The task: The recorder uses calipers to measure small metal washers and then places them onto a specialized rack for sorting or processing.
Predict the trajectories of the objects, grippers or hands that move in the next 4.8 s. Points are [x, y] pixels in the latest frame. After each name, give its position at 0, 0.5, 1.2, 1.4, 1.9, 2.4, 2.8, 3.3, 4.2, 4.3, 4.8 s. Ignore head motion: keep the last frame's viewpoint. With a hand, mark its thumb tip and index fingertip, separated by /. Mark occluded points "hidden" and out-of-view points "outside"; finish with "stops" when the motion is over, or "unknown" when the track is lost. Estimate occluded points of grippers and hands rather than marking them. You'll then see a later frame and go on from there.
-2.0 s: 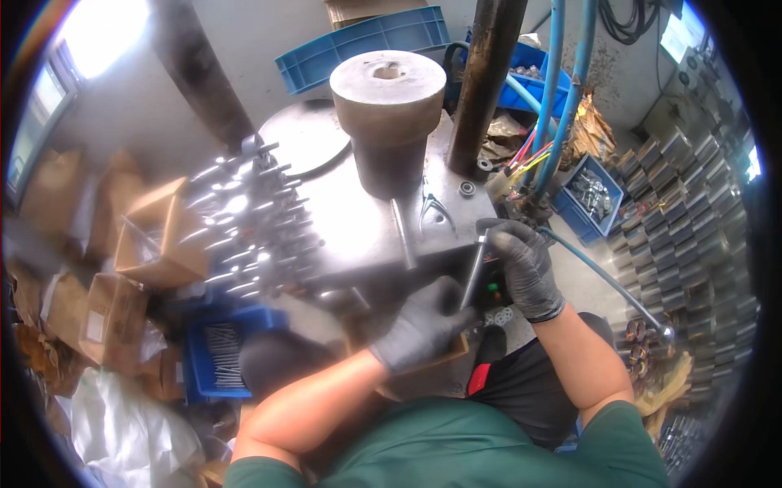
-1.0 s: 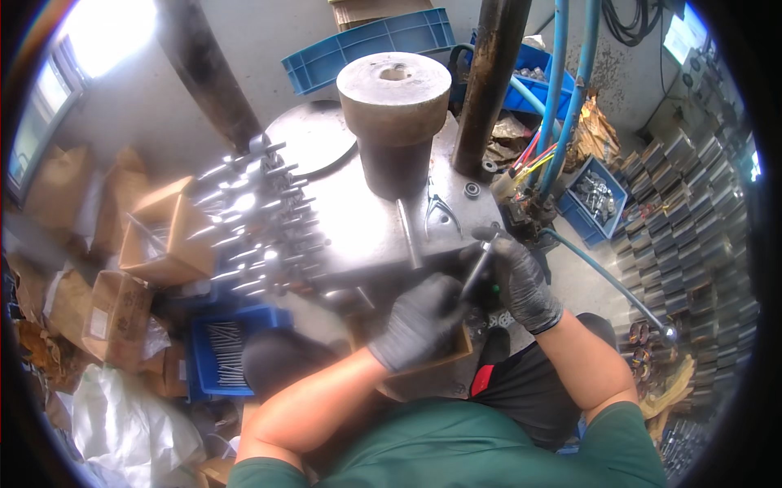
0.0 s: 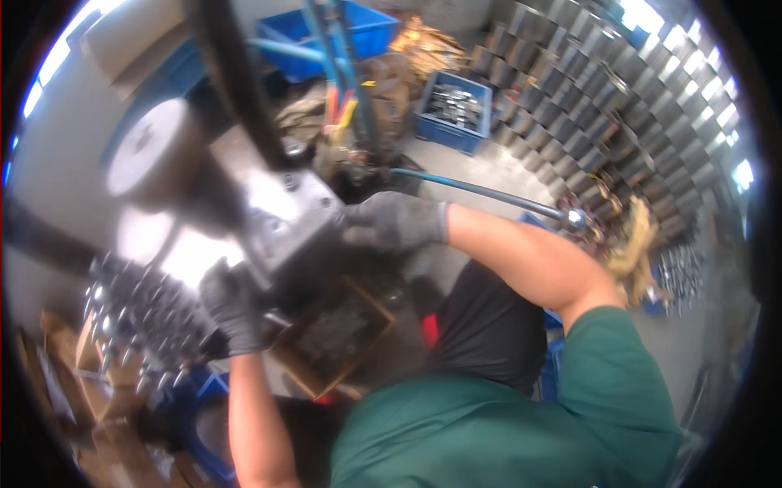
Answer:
slim steel shaft: hidden hidden hidden hidden hidden hidden hidden [364, 285] [335, 284] [329, 281] [320, 279]
round perforated metal disc: hidden hidden hidden hidden hidden hidden [559, 259] [308, 281] [148, 147] [146, 149] [151, 127]
left hand: [238, 268]/[223, 259] [223, 271]/[215, 263] [219, 275]/[216, 276] [217, 276]/[213, 276] [209, 277]/[207, 274] [212, 276]/[212, 272] [220, 272]/[206, 263] [379, 319]/[374, 290] [373, 303]/[364, 287] [369, 300]/[358, 284] [344, 297]/[346, 287]
right hand: [348, 236]/[342, 222] [536, 261]/[536, 258] [520, 288]/[521, 285] [514, 289]/[516, 287] [513, 291]/[511, 286] [523, 270]/[529, 264] [566, 269]/[568, 255] [332, 273]/[328, 242] [187, 126]/[174, 119] [189, 134]/[183, 127] [178, 111]/[176, 107]

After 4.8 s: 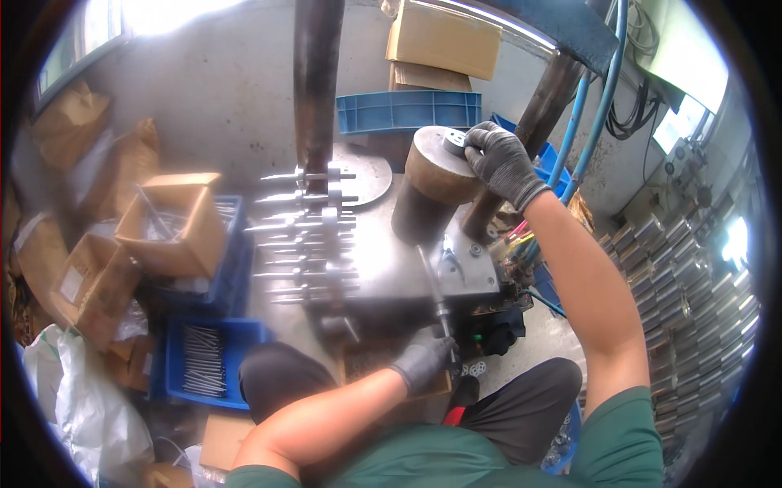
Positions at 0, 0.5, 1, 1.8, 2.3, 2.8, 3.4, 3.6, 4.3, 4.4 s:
slim steel shaft: [445, 322] [441, 334] [397, 333] [428, 111] [439, 109] [445, 110] [447, 109] [446, 104] [447, 112] [448, 111]
steel sleeve tube: [429, 273] [427, 276] [390, 175] [402, 40] [431, 46] [438, 49] [439, 51] [438, 54] [442, 64] [444, 64]
blue lever with ball knob: [550, 306] [550, 306] [607, 314] [598, 271] [590, 314] [565, 334] [565, 333] [567, 332] [587, 326] [587, 326]
left hand: [453, 345]/[457, 340] [442, 321]/[436, 303] [439, 252]/[431, 217] [432, 103]/[431, 85] [451, 115]/[449, 105] [456, 116]/[456, 120] [458, 114]/[455, 121] [457, 113]/[454, 120] [452, 121]/[449, 123] [452, 121]/[450, 123]
right hand: [470, 149]/[467, 143] [571, 289]/[573, 282] [609, 317]/[614, 310] [604, 208]/[607, 198] [588, 332]/[591, 317] [556, 395]/[568, 396] [561, 394]/[574, 394] [564, 391]/[577, 390] [542, 475]/[543, 478] [538, 480]/[539, 483]

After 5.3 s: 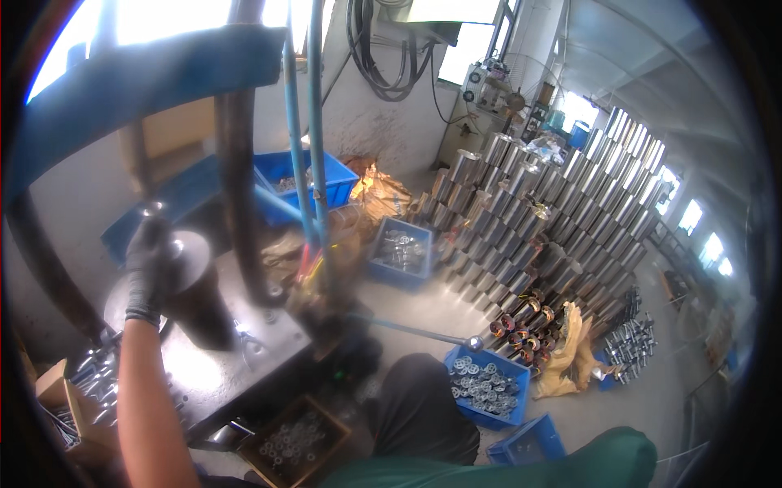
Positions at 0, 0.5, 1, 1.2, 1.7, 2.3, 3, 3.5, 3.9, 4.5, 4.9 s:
steel sleeve tube: [139, 162] [137, 159] [134, 154] [134, 153] [146, 148] [150, 153] [150, 152] [155, 152] [155, 150] [151, 153] [145, 153]
blue lever with ball knob: [412, 329] [412, 329] [412, 329] [412, 329] [412, 329] [412, 329] [400, 328] [399, 332] [386, 293] [398, 341] [397, 342]
left hand: [166, 224]/[168, 223] [162, 225]/[168, 219] [162, 226]/[165, 216] [162, 219]/[166, 215] [171, 213]/[174, 215] [173, 213]/[174, 215] [160, 195]/[164, 193] [165, 199]/[167, 192] [177, 206]/[169, 197] [165, 201]/[165, 196] [154, 199]/[161, 199]
right hand: [506, 436]/[508, 435] [505, 438]/[507, 435] [505, 438]/[506, 434] [504, 439]/[504, 434] [508, 430]/[508, 424] [509, 431]/[506, 425] [447, 372]/[438, 346] [441, 367]/[438, 350] [396, 258]/[396, 242] [440, 386]/[447, 377] [442, 390]/[447, 381]

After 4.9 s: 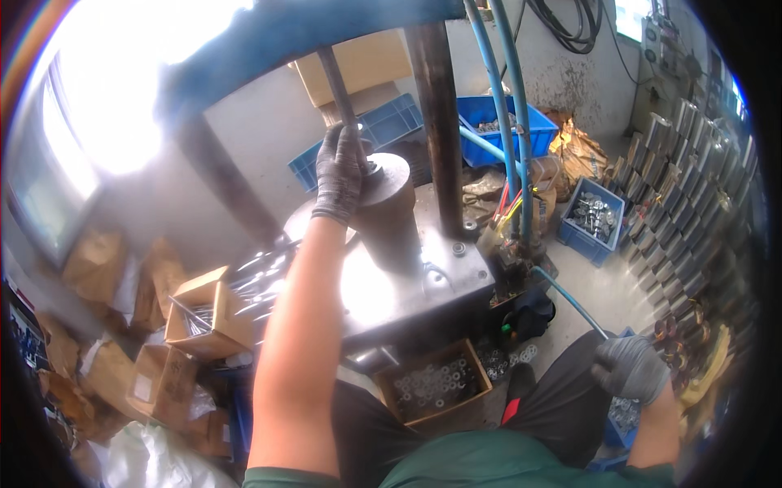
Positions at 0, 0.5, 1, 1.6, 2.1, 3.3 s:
steel sleeve tube: [337, 85] [340, 94] [340, 100] [341, 100] [340, 103] [408, 300]
blue lever with ball knob: [574, 303] [575, 305] [578, 302] [578, 301] [584, 274] [578, 244]
left hand: [351, 124]/[357, 126] [354, 134]/[360, 127] [355, 140]/[362, 131] [355, 144]/[362, 134] [358, 141]/[364, 136] [422, 326]/[434, 328]
right hand: [595, 370]/[604, 362] [593, 371]/[608, 368] [599, 363]/[598, 348] [602, 363]/[599, 349] [629, 268]/[631, 253] [607, 177]/[609, 171]

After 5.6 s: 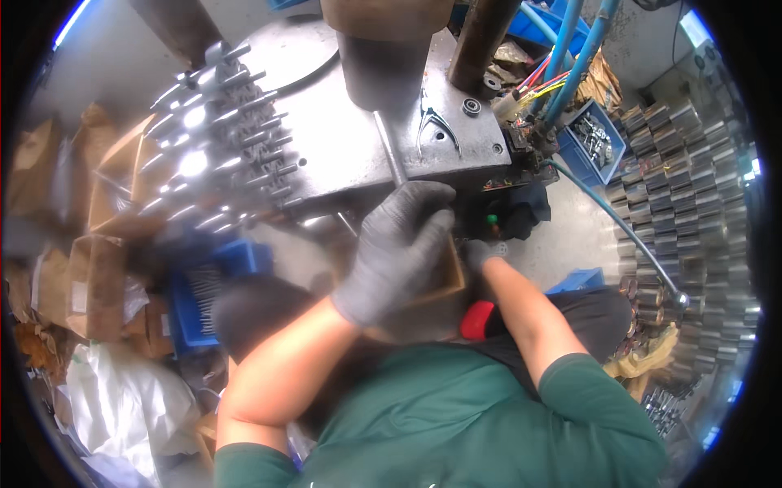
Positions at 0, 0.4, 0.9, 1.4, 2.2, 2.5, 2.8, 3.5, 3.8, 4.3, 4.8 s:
metal snap-ring pliers: [431, 121] [431, 121] [431, 121] [431, 121] [431, 121] [427, 125] [432, 117] [484, 101] [476, 139] [457, 157] [455, 163]
left hand: [443, 219]/[445, 198] [423, 213]/[423, 200] [435, 209]/[434, 198] [467, 206]/[468, 203] [421, 137]/[438, 131] [403, 127]/[408, 121] [396, 124]/[398, 122] [397, 139]/[391, 128] [402, 146]/[400, 133] [406, 153]/[410, 142] [408, 157]/[413, 151]
right hand: [466, 255]/[464, 251] [463, 258]/[462, 249] [466, 247]/[470, 244] [485, 235]/[480, 229] [484, 112]/[476, 106] [431, 131]/[432, 117] [438, 130]/[442, 110] [507, 143]/[467, 117] [486, 180]/[476, 121] [498, 175]/[470, 142] [492, 178]/[467, 149]

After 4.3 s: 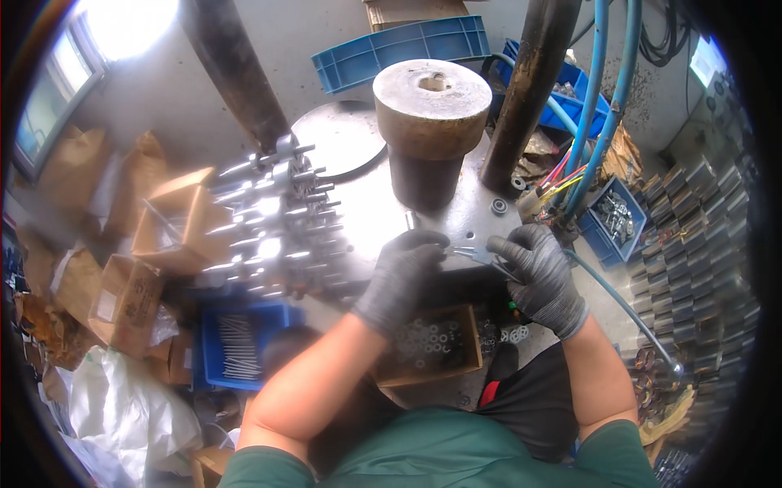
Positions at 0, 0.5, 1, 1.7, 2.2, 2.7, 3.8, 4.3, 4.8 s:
metal snap-ring pliers: [481, 256] [479, 261] [482, 263] [482, 262] [481, 263] [482, 263] [489, 277] [395, 301] [371, 307]
left hand: [439, 250]/[443, 240] [441, 253]/[445, 248] [444, 256]/[449, 251] [445, 256]/[449, 251] [447, 255]/[450, 251] [447, 253]/[454, 249] [436, 272]/[440, 262] [477, 284]/[484, 279] [462, 266]/[468, 269]
right hand: [515, 270]/[493, 244] [511, 273]/[490, 250] [510, 276]/[490, 252] [509, 275]/[490, 253] [508, 276]/[491, 253] [515, 284]/[494, 256] [511, 304]/[496, 266] [417, 317]/[406, 304] [464, 297]/[475, 299]

